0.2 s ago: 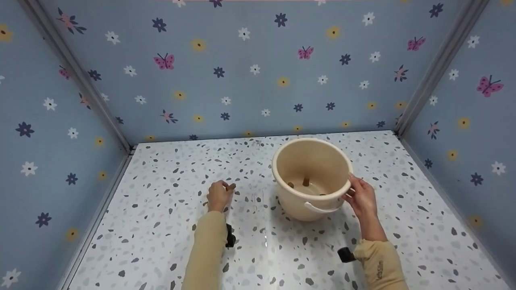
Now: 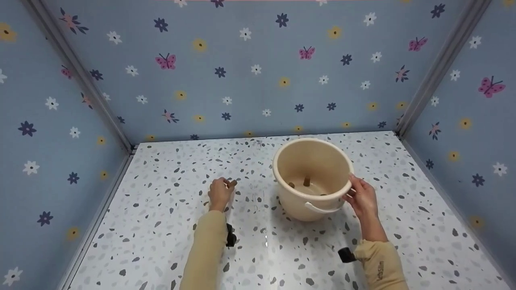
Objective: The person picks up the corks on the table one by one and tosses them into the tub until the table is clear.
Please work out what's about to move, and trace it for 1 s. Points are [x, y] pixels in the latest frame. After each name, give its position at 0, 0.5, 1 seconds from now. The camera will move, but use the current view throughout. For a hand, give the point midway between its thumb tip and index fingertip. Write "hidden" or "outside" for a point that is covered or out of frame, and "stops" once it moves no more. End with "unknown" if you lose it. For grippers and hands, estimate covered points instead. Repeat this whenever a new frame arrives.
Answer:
small brown cork: [232, 184] [234, 170] [246, 159]
left hand: [226, 181] [228, 169] [240, 159]

